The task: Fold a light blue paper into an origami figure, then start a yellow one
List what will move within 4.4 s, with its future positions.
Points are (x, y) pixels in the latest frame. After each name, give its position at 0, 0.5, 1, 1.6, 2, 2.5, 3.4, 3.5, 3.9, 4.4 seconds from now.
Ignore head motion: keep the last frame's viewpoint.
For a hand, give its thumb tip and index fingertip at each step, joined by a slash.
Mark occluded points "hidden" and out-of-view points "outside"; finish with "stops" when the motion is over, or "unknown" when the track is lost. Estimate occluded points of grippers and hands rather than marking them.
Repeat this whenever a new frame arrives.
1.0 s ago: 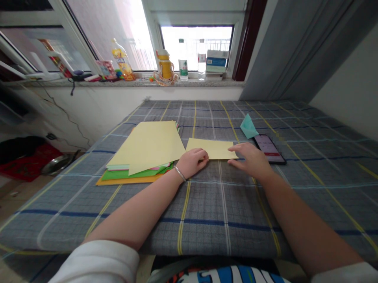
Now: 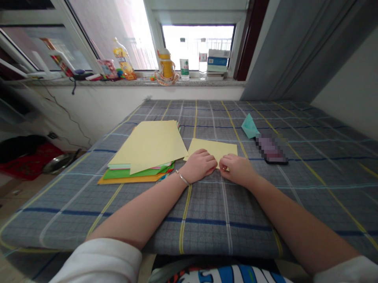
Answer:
folded yellow paper sheet: (213, 153) (213, 153) (216, 152) (217, 153) (218, 155) (219, 157) (219, 157) (219, 158) (219, 156) (216, 155)
left hand: (216, 167)/(212, 168) (212, 165)/(209, 166) (204, 160)/(202, 162) (189, 157)/(189, 159) (198, 157)/(200, 151) (200, 161)/(200, 151) (200, 160)/(194, 150) (200, 159)/(195, 148) (197, 155)/(200, 140) (191, 150)/(190, 139)
right hand: (223, 168)/(223, 170) (228, 168)/(229, 170) (234, 166)/(234, 168) (235, 168)/(235, 169) (233, 166)/(237, 169) (236, 159)/(242, 148) (237, 158)/(240, 149) (239, 155)/(238, 149) (242, 156)/(231, 148) (239, 163)/(229, 150)

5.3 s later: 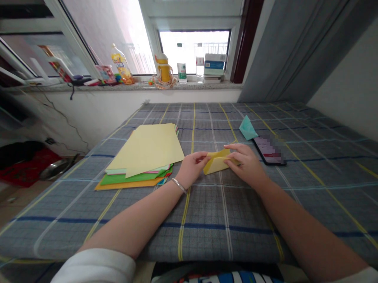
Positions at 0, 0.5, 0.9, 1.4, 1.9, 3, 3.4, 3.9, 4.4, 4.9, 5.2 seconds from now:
folded yellow paper sheet: (217, 163) (221, 165) (221, 165) (227, 158) (227, 158) (216, 162) (214, 164) (214, 162) (214, 164) stops
left hand: (210, 158)/(213, 157) (215, 162)/(218, 160) (214, 161)/(215, 163) (214, 163)/(213, 158) (213, 160)/(212, 158) (204, 152)/(206, 149) (197, 147)/(198, 146) (197, 149)/(199, 149) (198, 155)/(201, 157) (204, 159)/(207, 159) (210, 164)/(206, 162)
right hand: (226, 160)/(226, 162) (225, 158)/(227, 160) (225, 159)/(227, 158) (237, 151)/(235, 152) (237, 152)/(236, 152) (228, 156)/(227, 154) (229, 157)/(226, 152) (229, 153)/(229, 152) (227, 156)/(226, 157) (227, 156)/(227, 157) (222, 161)/(215, 160)

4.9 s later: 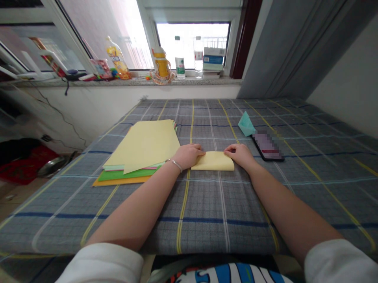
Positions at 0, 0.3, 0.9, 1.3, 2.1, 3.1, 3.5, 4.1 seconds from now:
left hand: (202, 155)/(206, 155) (208, 160)/(204, 158) (209, 164)/(206, 155) (210, 171)/(206, 153) (192, 173)/(198, 155) (210, 173)/(210, 170) (211, 168)/(210, 168) (204, 161)/(203, 163)
right hand: (226, 152)/(225, 153) (221, 157)/(214, 156) (209, 168)/(208, 153) (208, 177)/(208, 152) (227, 176)/(228, 150) (217, 170)/(216, 171) (217, 167)/(216, 169) (233, 158)/(233, 159)

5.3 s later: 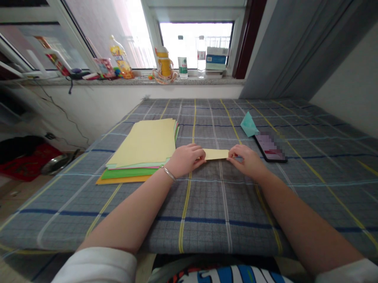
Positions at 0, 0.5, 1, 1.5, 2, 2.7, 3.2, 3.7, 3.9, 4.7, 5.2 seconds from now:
folded yellow paper sheet: (214, 154) (219, 159) (220, 159) (227, 149) (221, 161) (220, 161) (217, 156) (213, 151) (213, 151) (216, 154) (216, 153)
left hand: (206, 160)/(202, 160) (195, 156)/(190, 158) (205, 165)/(199, 161) (204, 154)/(205, 155) (206, 169)/(207, 170) (207, 171)/(208, 166) (201, 156)/(201, 154) (196, 151)/(198, 152) (198, 155)/(195, 141) (198, 151)/(192, 131) (205, 162)/(208, 144)
right hand: (229, 159)/(230, 160) (235, 160)/(236, 162) (231, 158)/(233, 146) (242, 149)/(239, 143) (238, 158)/(230, 145) (241, 156)/(236, 142) (244, 151)/(241, 145) (226, 178)/(214, 162) (230, 179)/(211, 164) (222, 175)/(218, 178) (222, 164)/(222, 162)

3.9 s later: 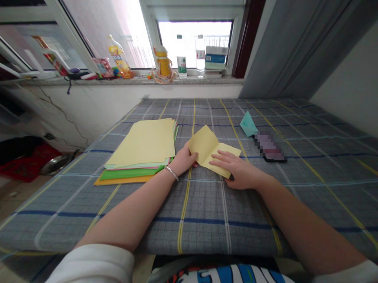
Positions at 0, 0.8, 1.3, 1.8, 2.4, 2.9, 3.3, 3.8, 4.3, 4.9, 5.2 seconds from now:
left hand: (198, 155)/(195, 141) (198, 151)/(191, 131) (205, 163)/(207, 144) (210, 170)/(208, 147) (201, 171)/(205, 149) (210, 172)/(214, 169) (210, 174)/(214, 172) (210, 173)/(215, 171) (206, 175)/(215, 172) (206, 176)/(211, 175) (200, 175)/(203, 178)
right hand: (229, 179)/(210, 164) (222, 175)/(217, 178) (222, 164)/(222, 162) (220, 163)/(224, 162) (222, 162)/(228, 164) stops

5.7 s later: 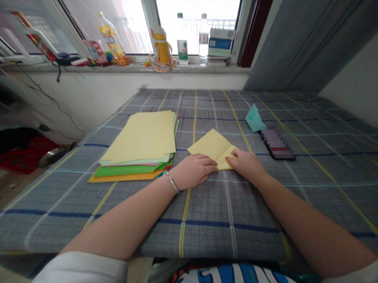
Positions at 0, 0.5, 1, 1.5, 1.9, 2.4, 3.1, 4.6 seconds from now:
left hand: (211, 173)/(218, 172) (216, 181)/(223, 167) (220, 183)/(224, 165) (218, 186)/(222, 165) (219, 189)/(219, 170) (219, 189)/(217, 173) (219, 188)/(217, 173) (209, 174)/(213, 175)
right hand: (228, 157)/(232, 160) (228, 156)/(233, 160) (228, 159)/(229, 155) (231, 173)/(220, 172) (230, 174)/(219, 171) (245, 174)/(235, 172) (258, 171)/(251, 172) (243, 175)/(231, 174)

